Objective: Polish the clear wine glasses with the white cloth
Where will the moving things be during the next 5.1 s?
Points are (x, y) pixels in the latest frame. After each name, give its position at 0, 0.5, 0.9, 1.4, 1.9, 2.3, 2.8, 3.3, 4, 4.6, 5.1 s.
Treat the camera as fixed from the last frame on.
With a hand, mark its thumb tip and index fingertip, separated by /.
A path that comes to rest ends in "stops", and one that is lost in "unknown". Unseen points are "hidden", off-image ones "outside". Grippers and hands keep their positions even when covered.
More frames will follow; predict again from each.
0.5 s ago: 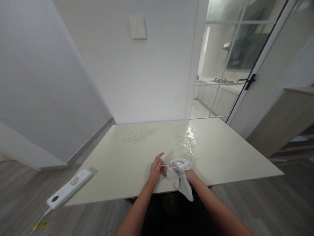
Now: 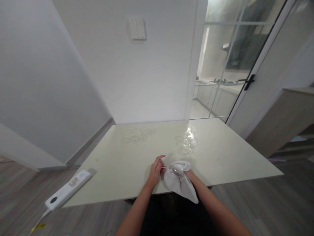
white cloth: (179, 180) (177, 182) (177, 182) (175, 181) (179, 175) (183, 171) (182, 176) (181, 176) (183, 178) (180, 174) (180, 173)
clear wine glass: (173, 168) (171, 170) (171, 171) (170, 171) (170, 166) (173, 167) (177, 163) (178, 163) (177, 163) (171, 160) (175, 163)
left hand: (160, 163)/(165, 159) (158, 161)/(162, 165) (158, 160)/(163, 165) (158, 159)/(161, 165) (167, 165)/(164, 163) (173, 172)/(172, 162) (173, 157)/(170, 152) (179, 160)/(175, 152) (181, 163)/(173, 156) (174, 161)/(164, 152) (176, 161)/(170, 152)

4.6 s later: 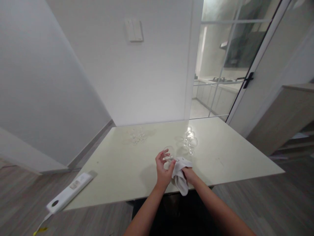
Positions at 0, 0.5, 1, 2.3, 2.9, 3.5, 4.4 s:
clear wine glass: (171, 160) (174, 163) (164, 157) (181, 134) (182, 134) (183, 134) (180, 137)
left hand: (174, 161)/(164, 153) (176, 161)/(169, 152) (170, 160)/(161, 153) (181, 136)/(174, 131) (183, 136)/(176, 130) (182, 136)/(175, 129) (150, 135)/(144, 135)

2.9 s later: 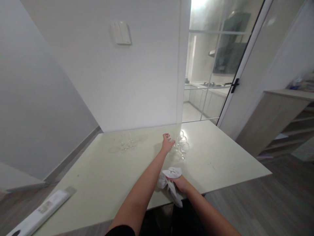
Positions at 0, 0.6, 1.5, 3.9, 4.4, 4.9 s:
white cloth: (170, 182) (170, 181) (171, 182) hidden hidden (174, 191)
clear wine glass: (131, 142) (131, 142) (135, 142) (156, 192) (164, 185) (160, 188)
left hand: (175, 141)/(169, 135) (174, 141)/(168, 134) (140, 141)/(134, 142) (159, 201)/(162, 192) (157, 179)/(161, 179) (148, 175)/(153, 178)

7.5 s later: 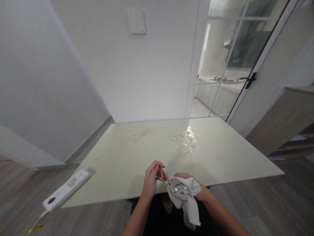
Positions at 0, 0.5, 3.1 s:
white cloth: (186, 196) (186, 194) (184, 190)
clear wine glass: (174, 186) (173, 185) (174, 176)
left hand: (159, 166)/(164, 168) (159, 164)/(163, 167) (177, 177)/(174, 163)
right hand: (177, 193)/(174, 189) (181, 197)/(178, 190) (173, 186)/(169, 179)

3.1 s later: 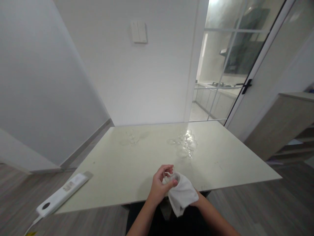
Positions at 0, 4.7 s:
white cloth: (182, 194) (179, 186)
clear wine glass: (132, 139) (170, 179)
right hand: (171, 190)/(168, 184) (177, 176)/(176, 170)

